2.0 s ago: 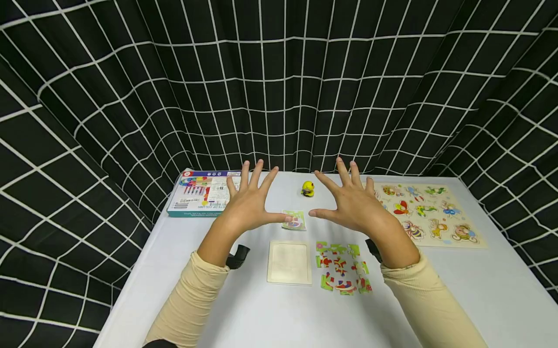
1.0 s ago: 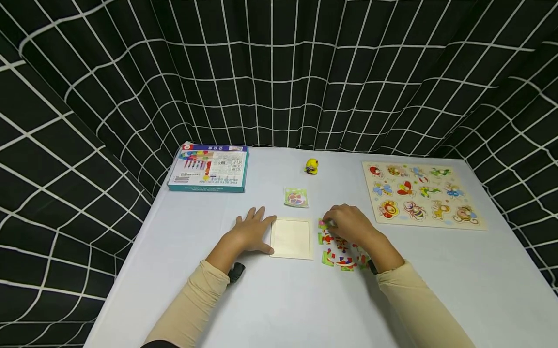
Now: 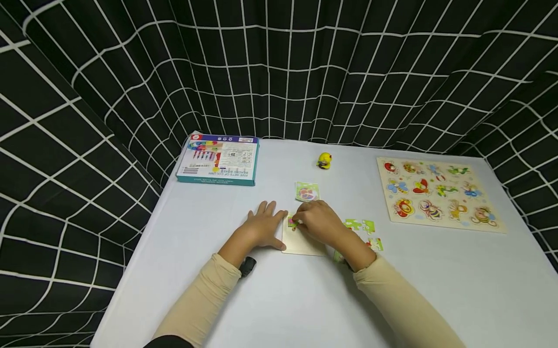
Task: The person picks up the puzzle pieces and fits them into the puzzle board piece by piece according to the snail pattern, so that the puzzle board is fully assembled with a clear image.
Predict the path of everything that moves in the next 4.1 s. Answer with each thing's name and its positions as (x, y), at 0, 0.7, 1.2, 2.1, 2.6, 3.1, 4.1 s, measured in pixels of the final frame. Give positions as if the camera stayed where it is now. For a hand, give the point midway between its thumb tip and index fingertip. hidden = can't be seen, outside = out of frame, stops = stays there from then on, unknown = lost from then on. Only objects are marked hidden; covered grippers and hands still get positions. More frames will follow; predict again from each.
green edge puzzle piece: (353, 224) (353, 224) (351, 224) (308, 220) stops
right hand: (301, 224) (305, 225) (355, 223) (319, 222) (310, 225) (330, 219) (377, 227)

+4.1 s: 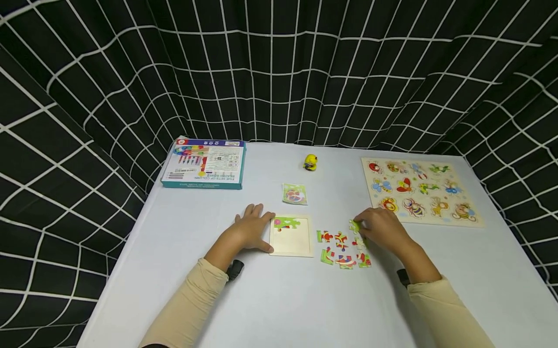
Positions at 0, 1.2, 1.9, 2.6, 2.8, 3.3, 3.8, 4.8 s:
green and white corner puzzle piece: (355, 226) (302, 224) stops
green and red edge puzzle piece: (324, 237) hidden (325, 236) (300, 235) (284, 235) stops
right hand: (363, 226) (309, 226) (330, 237) (306, 236) (291, 237) (287, 235) (298, 236) (347, 241)

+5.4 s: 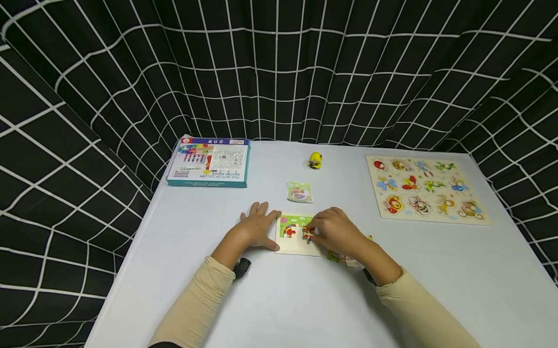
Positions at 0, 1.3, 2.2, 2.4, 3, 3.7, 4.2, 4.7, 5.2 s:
green and cream edge puzzle piece: hidden hidden (364, 242) (356, 236) (307, 234) stops
green corner puzzle piece with red stripe: (333, 255) (333, 255) (333, 255) (333, 255) (333, 255) (333, 255) (333, 254) (322, 248) (285, 243)
right hand: (315, 235) (346, 236) (374, 242) (364, 238) (317, 237) (320, 239) (342, 261) (329, 251) (294, 247)

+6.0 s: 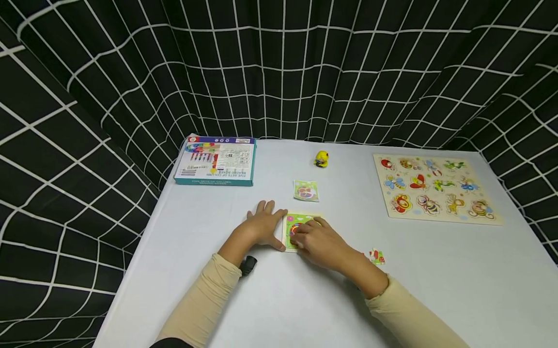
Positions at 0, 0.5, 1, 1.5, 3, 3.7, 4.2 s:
red and purple edge puzzle piece: (357, 257) (357, 257) (357, 257) (334, 250) (303, 242) stops
green corner puzzle piece with red patch: (377, 257) (377, 257) (377, 257) (377, 257) (377, 257) (375, 256) (319, 243)
right hand: (303, 248) (353, 255) (365, 261) (343, 253) (372, 254) (381, 257) (329, 247)

